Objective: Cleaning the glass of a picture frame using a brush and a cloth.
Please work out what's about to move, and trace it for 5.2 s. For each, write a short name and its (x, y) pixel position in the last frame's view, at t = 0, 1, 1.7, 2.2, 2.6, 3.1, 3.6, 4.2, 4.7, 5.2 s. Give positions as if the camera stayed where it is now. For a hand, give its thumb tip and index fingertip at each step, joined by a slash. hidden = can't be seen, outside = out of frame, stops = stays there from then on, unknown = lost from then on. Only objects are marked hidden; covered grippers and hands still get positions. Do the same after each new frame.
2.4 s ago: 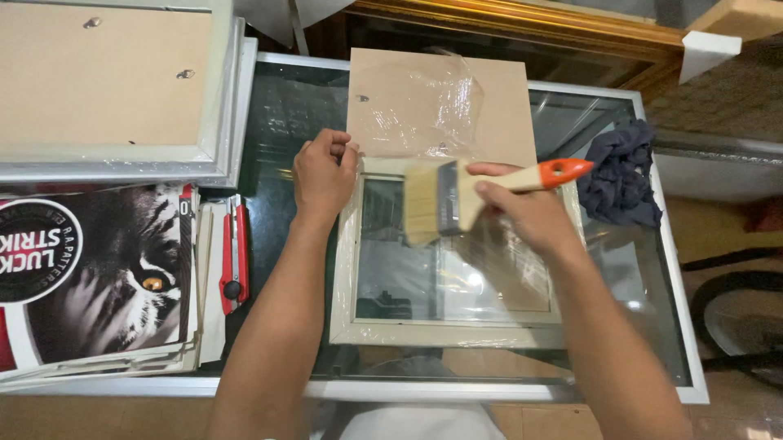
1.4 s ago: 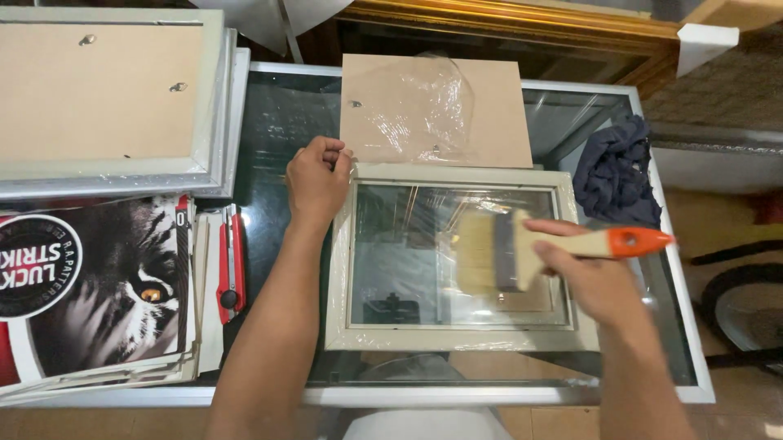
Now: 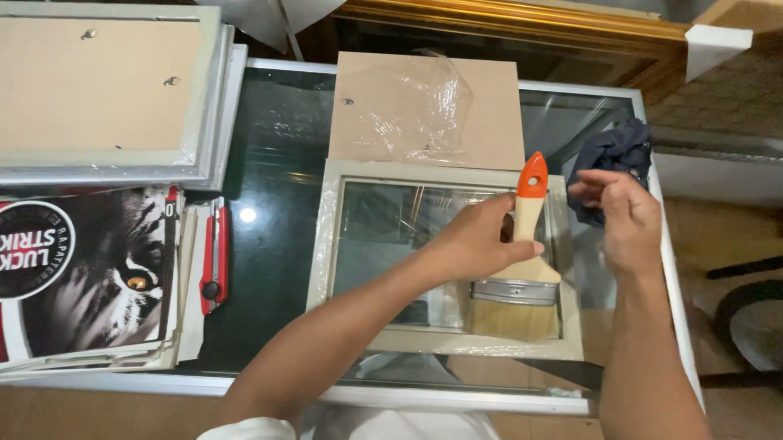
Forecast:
wide paintbrush with orange-tipped handle: (520, 269) (477, 296) (443, 282) (429, 197) (391, 113) (401, 204) (379, 255) (400, 226) (437, 333) (546, 347)
left hand: (532, 252)/(520, 227) (498, 276)/(490, 270) (458, 260)/(456, 255) (433, 164)/(432, 157) (388, 93)/(385, 80) (408, 184)/(412, 177) (399, 238)/(396, 233) (397, 243)/(407, 238) (420, 335)/(405, 315) (543, 352)/(539, 347)
right hand: (608, 184)/(586, 176) (591, 186)/(549, 170) (583, 187)/(549, 167) (578, 188)/(548, 171) (573, 191)/(550, 176) (583, 188)/(550, 171) (581, 188)/(549, 173) (572, 192)/(550, 179) stops

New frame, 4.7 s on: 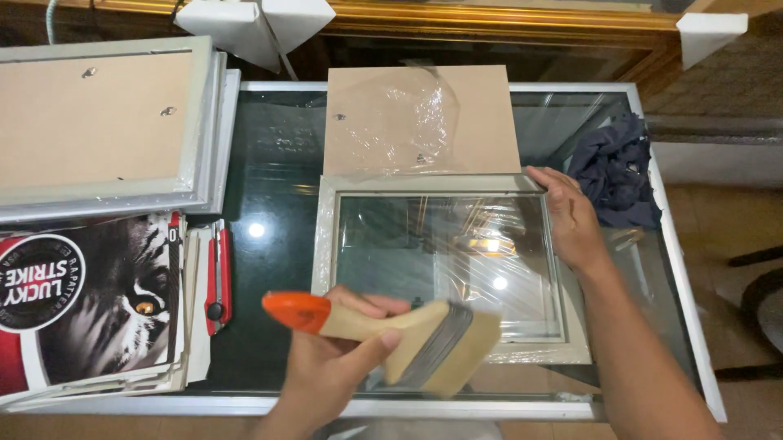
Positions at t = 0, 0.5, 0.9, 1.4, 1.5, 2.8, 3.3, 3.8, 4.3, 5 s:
wide paintbrush with orange-tipped handle: (410, 337) (529, 348) (458, 355) (341, 362) (328, 364) (473, 276) (293, 296) (197, 290) (504, 210) (304, 220)
left hand: (393, 340)/(377, 321) (526, 353)/(521, 349) (455, 364)/(452, 360) (331, 369)/(328, 376) (320, 370)/(316, 379) (474, 275)/(473, 261) (292, 294)/(289, 287) (190, 309)/(176, 303) (513, 199)/(504, 189) (301, 210)/(297, 199)
right hand: (550, 187)/(529, 174) (553, 187)/(531, 174) (551, 191)/(532, 178) (547, 192)/(529, 178) (547, 191)/(529, 179) (563, 183)/(530, 168) (557, 185)/(529, 169) (549, 189)/(529, 176) (608, 181)/(550, 154) (552, 191)/(531, 173)

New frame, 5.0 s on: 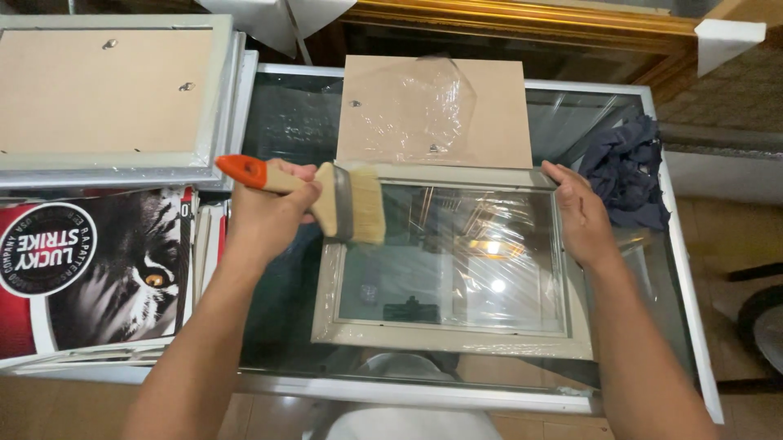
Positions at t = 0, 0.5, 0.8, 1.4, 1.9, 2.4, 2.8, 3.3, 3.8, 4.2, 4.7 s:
wide paintbrush with orange-tipped handle: (321, 197) (371, 179) (529, 167) (378, 165) (259, 151) (345, 226) (342, 293) (337, 327) (433, 254) (451, 282) (422, 363)
left hand: (318, 187)/(314, 177) (369, 171)/(358, 163) (535, 160)/(530, 149) (375, 155)/(373, 142) (261, 152)/(252, 142) (342, 265)/(344, 261) (355, 336)/(354, 332) (338, 390)/(340, 379) (427, 301)/(446, 290) (447, 330)/(461, 317) (411, 427)/(420, 423)
right hand: (564, 182)/(544, 164) (575, 175)/(552, 155) (617, 169)/(575, 132) (565, 184)/(555, 155) (559, 184)/(554, 161) (559, 185)/(554, 161) (555, 190)/(553, 165) (556, 189)/(553, 165) (553, 187)/(550, 163) stops

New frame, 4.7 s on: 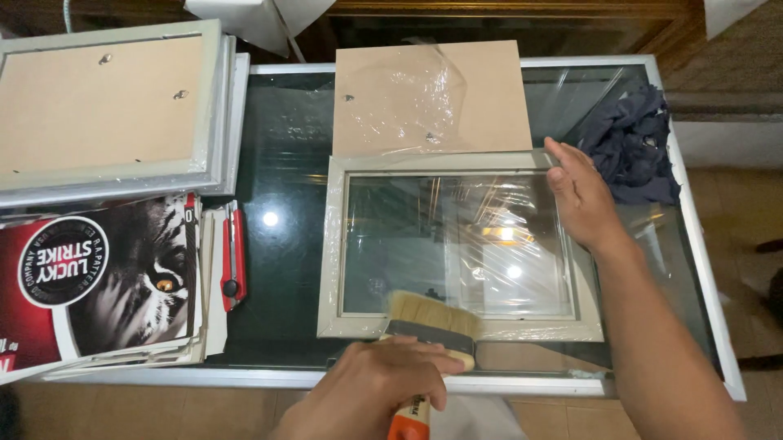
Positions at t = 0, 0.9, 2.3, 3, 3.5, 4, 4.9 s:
wide paintbrush with orange-tipped handle: (423, 354) (498, 195) (557, 177) (579, 258) (422, 194) (356, 227) (684, 198)
cream picture frame with glass pane: (456, 246) (456, 246) (456, 246) (456, 246) (456, 246) (434, 239) (435, 244)
left hand: (415, 419)/(422, 414) (506, 213)/(515, 217) (562, 190)/(581, 196) (581, 255)/(585, 245) (414, 181)/(411, 176) (362, 234)/(344, 215) (339, 186)/(312, 163)
right hand: (550, 172)/(548, 146) (571, 166)/(553, 133) (669, 141)/(596, 113) (678, 141)/(598, 113) (663, 141)/(593, 118) (523, 194)/(543, 130) (719, 196)/(720, 169)

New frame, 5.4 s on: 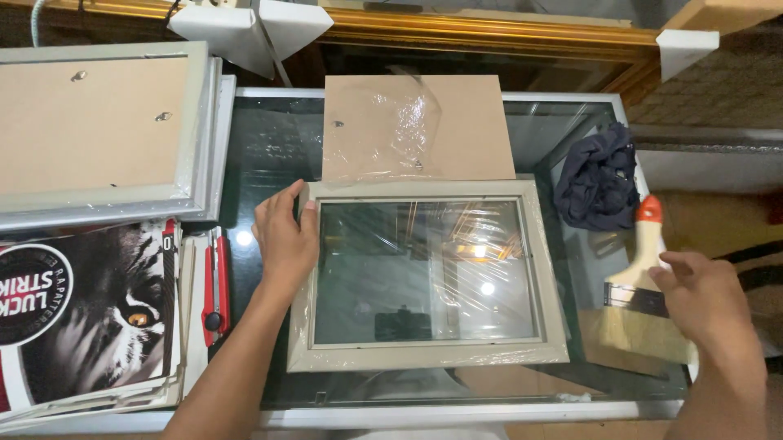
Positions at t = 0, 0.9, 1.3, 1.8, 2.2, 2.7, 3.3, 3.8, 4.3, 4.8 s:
wide paintbrush with orange-tipped handle: (644, 284) (624, 284) stops
dark blue cloth: (597, 178) (516, 215) (427, 260) (425, 286) (436, 266) (403, 262) (416, 317) (431, 269) (480, 240) (450, 242)
left hand: (311, 207)/(303, 186) (327, 218)/(307, 186) (427, 238)/(409, 224) (415, 252)/(440, 244) (451, 282)/(429, 248) (413, 255)/(397, 217) (410, 286)/(425, 232) (436, 301)/(440, 235) (409, 249)/(389, 187) (330, 196)/(325, 185)
right hand: (663, 277)/(670, 262) (566, 217)/(550, 172) (499, 266)/(466, 192) (437, 271)/(438, 244) (461, 265)/(460, 234) (443, 299)/(437, 279) (426, 342)/(421, 292) (459, 277)/(445, 246) (514, 218)/(493, 215) (441, 255)/(463, 219)

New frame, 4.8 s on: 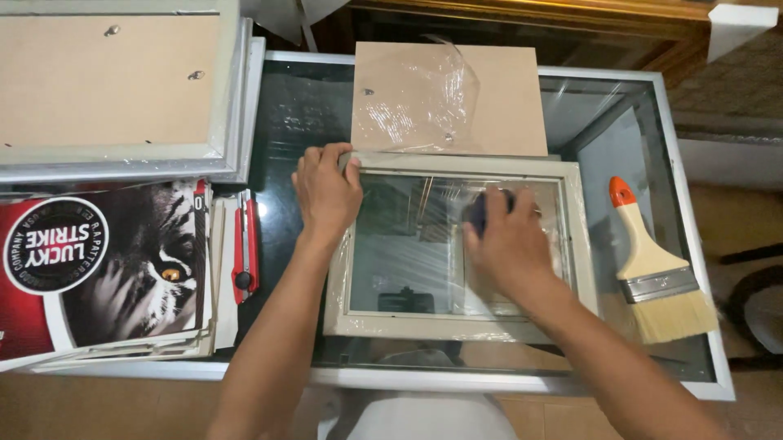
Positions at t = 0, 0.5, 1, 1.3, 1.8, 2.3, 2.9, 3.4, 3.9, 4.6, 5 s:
dark blue cloth: (489, 213) (538, 209) (444, 201) (430, 211) (403, 194) (551, 224) (480, 233) (420, 212) (519, 206) (522, 214) (464, 271)
right hand: (468, 228)/(492, 192) (522, 223)/(548, 188) (454, 237)/(442, 180) (430, 236)/(415, 194) (410, 218)/(392, 179) (548, 252)/(544, 209) (478, 264)/(466, 217) (412, 231)/(412, 194) (512, 214)/(519, 181) (512, 223)/(536, 189) (465, 303)/(454, 257)

